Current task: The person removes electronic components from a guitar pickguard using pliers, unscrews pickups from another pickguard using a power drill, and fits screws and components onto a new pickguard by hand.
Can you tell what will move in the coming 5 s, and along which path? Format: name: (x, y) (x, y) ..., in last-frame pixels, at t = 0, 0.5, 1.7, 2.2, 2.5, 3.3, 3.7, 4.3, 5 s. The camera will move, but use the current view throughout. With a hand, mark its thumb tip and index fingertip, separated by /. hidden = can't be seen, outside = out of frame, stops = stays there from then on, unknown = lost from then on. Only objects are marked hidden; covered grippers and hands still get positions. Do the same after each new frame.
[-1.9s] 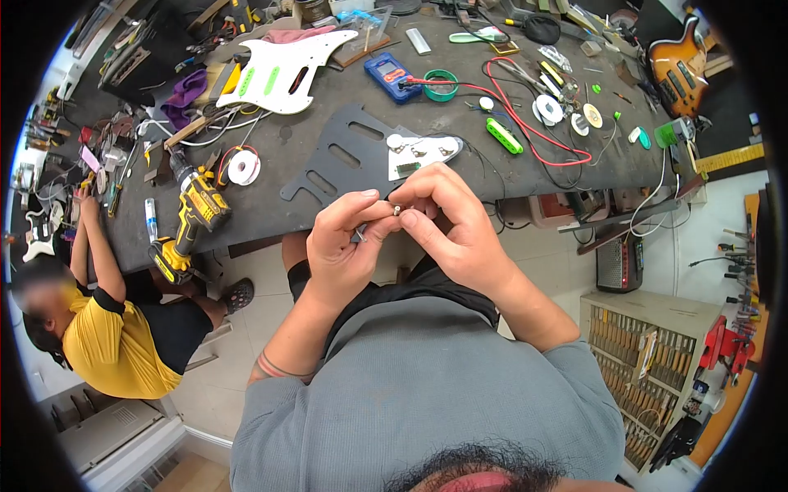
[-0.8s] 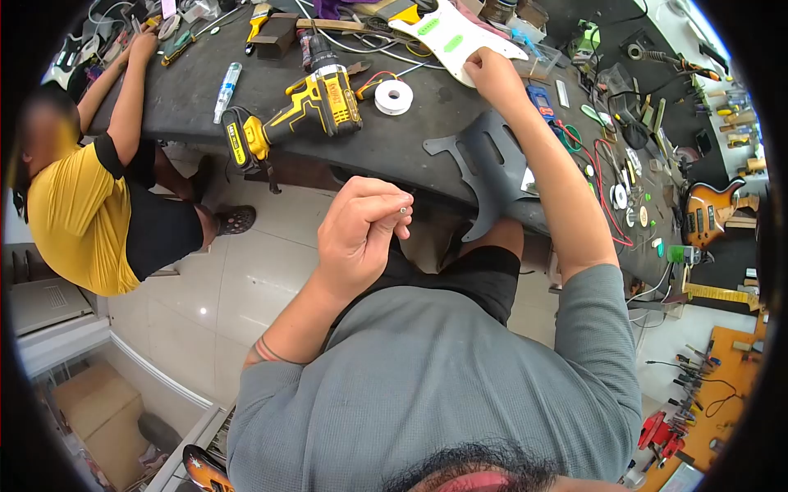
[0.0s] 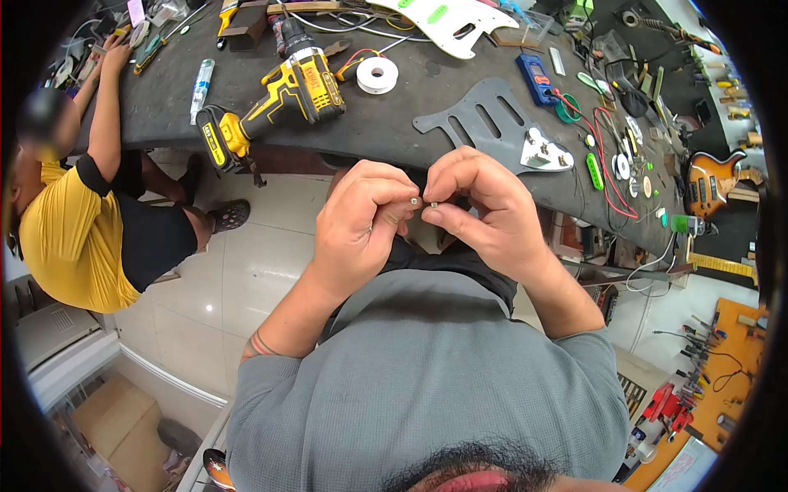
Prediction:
long silver screw: (414, 200) (451, 229) hidden hidden hidden hidden hidden hidden hidden
left hand: (409, 195)/(411, 192) (444, 223)/(459, 216) (555, 369)/(553, 368) (561, 356)/(559, 357) (560, 354)/(558, 356) stops
right hand: (427, 211)/(434, 198) (467, 241)/(476, 224) (619, 398)/(621, 396) (615, 395)/(616, 393) (609, 396)/(609, 393) (597, 387)/(591, 388) (605, 386)/(603, 383) (604, 385)/(603, 380) (605, 391)/(605, 386)

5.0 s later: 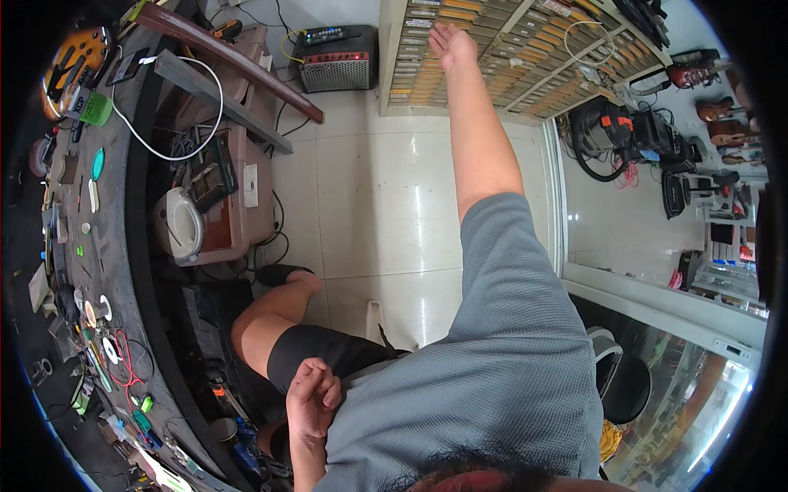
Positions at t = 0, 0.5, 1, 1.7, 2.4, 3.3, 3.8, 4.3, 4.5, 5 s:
black pickguard with electronics: (185, 458) (185, 458) (185, 458) (185, 458) (185, 458) (185, 458) (206, 465) (209, 475) outside outside
long silver screw: hidden hidden hidden (250, 416) outside (152, 483) outside outside outside outside
left hand: (315, 368)/(321, 368) (317, 372)/(322, 371) (313, 373)/(319, 372) (252, 420)/(251, 410) outside (155, 484)/(151, 484) outside outside outside outside
right hand: (450, 26)/(442, 25) (464, 6)/(457, 6) (459, 13)/(463, 10) (414, 11)/(421, 6) outside (116, 414)/(112, 405) (171, 465)/(165, 454) (186, 482)/(179, 473) outside outside

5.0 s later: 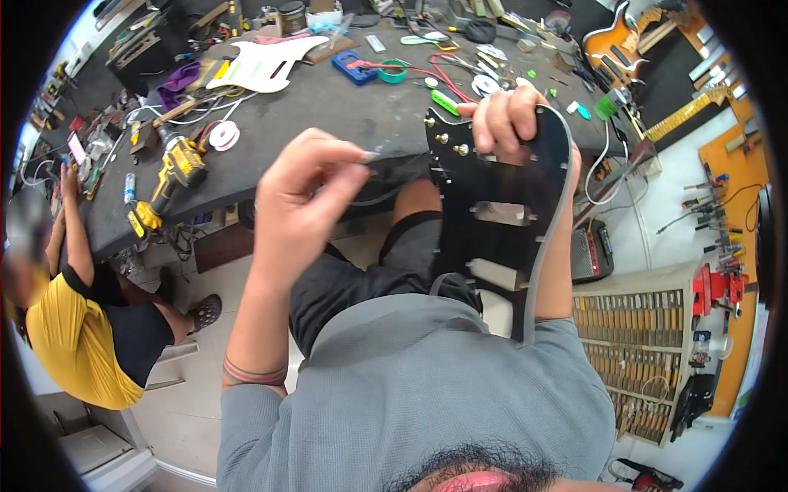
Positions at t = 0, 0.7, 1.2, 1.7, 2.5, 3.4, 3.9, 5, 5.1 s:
black pickguard with electronics: (495, 209) (509, 226) (486, 227) (476, 225) (469, 244) (471, 268) (468, 271) (361, 251) (358, 251)
long silver screw: (369, 156) (476, 192) hidden hidden hidden (437, 255) (437, 259) hidden hidden
left hand: (358, 171)/(361, 159) (463, 203)/(462, 196) (448, 223)/(440, 183) (449, 207)/(432, 187) (432, 236)/(428, 227) (437, 260)/(434, 253) (435, 263)/(434, 255) (325, 260)/(318, 252) (323, 259)/(317, 252)
right hand: (530, 132)/(528, 133) (534, 167)/(533, 180) (496, 167)/(509, 187) (483, 175)/(491, 178) (447, 201)/(452, 199) (446, 254)/(448, 247) (449, 234)/(443, 243) (440, 174)/(432, 176) (424, 83)/(420, 83)

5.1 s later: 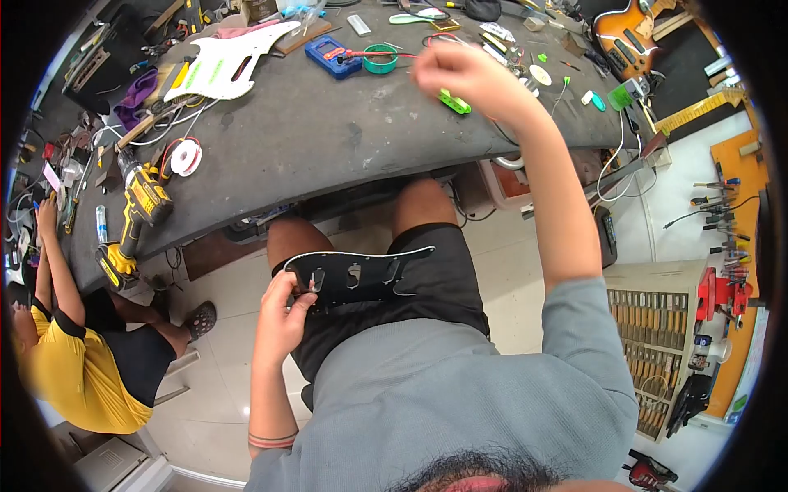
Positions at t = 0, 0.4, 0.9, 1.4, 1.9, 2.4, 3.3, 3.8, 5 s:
black pickguard with electronics: (350, 277) (345, 258) (344, 252) (345, 257) (336, 265) (339, 265) (338, 248) (388, 259) (382, 271)
long silver screw: hidden hidden (338, 204) (339, 227) (330, 234) hidden hidden (362, 255) (355, 271)
red multimeter lead: (431, 41) (431, 41) (431, 41) (431, 41) (431, 41) (431, 41) (431, 41) (431, 41) (455, 68)
left hand: (311, 296)/(303, 290) (309, 273)/(303, 256) (314, 262)/(305, 241) (325, 261)/(316, 240) (322, 266)/(314, 246) (323, 269)/(313, 249) (350, 253)/(327, 231) (364, 260)/(338, 251) (357, 274)/(334, 267)
right hand: (421, 81)/(416, 80) (399, 38)/(401, 32) (348, 200)/(339, 189) (350, 229)/(349, 225) (345, 240)/(333, 218) (337, 240)/(337, 214) (371, 255)/(355, 232) (492, 86)/(489, 78) (470, 79)/(471, 79)

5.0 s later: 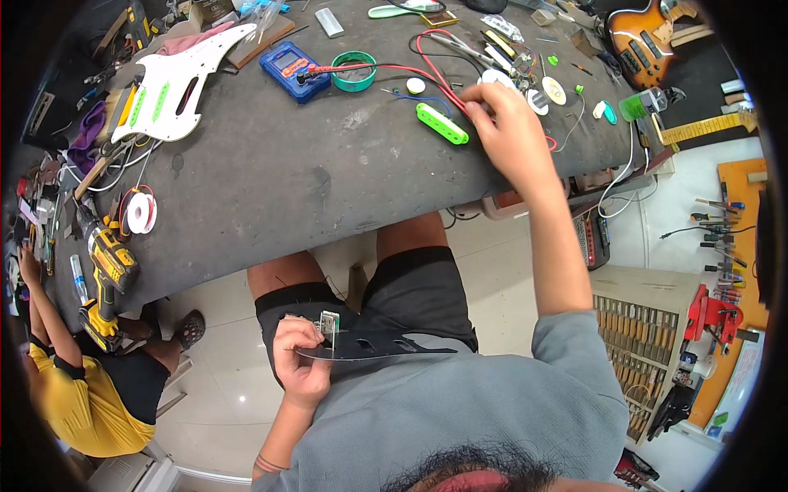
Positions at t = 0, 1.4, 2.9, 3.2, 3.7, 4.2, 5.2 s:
black pickguard with electronics: (362, 343) (368, 355) (358, 382) (359, 388) (366, 385) (371, 365) (355, 371)
long silver screw: (334, 344) (337, 354) (334, 371) (334, 372) (334, 368) (330, 365) (330, 372)
small metal spring: hidden hidden (331, 365) (331, 385) (334, 379) (331, 375) (331, 382)
red multimeter lead: (453, 96) (469, 140) stops
left hand: (336, 345)/(311, 343) (345, 363)/(315, 356) (339, 388)/(313, 376) (341, 386)/(315, 378) (338, 383)/(315, 372) (337, 380)/(316, 375) (321, 359)/(313, 357)
right hand: (471, 104)/(472, 102) (436, 119)/(436, 116) (334, 366)/(316, 344) (337, 387)/(308, 364) (343, 376)/(314, 351) (466, 153)/(462, 129) (476, 195)/(484, 192)

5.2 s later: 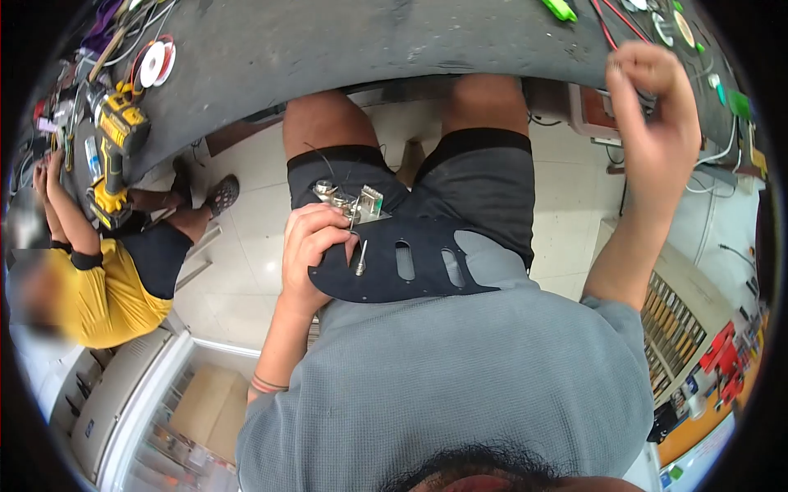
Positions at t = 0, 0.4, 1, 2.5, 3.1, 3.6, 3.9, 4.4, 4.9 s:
green guitar pickup: (559, 9) (559, 9) (559, 9) (559, 9) (559, 9) (559, 9) outside outside outside
small metal spring: hidden (381, 184) (361, 198) (356, 214) (347, 225) hidden hidden hidden hidden
left hand: (355, 235)/(344, 230) (351, 239)/(344, 222) (345, 242)/(343, 225) (341, 241)/(341, 230) (339, 241)/(337, 229) (350, 240)/(346, 230) stops
right hand: (611, 74)/(624, 74) (389, 180)/(377, 179) (364, 189)/(354, 187) (356, 219)/(354, 214) (358, 234)/(347, 225) (536, 21)/(539, 9) (543, 0)/outside outside outside

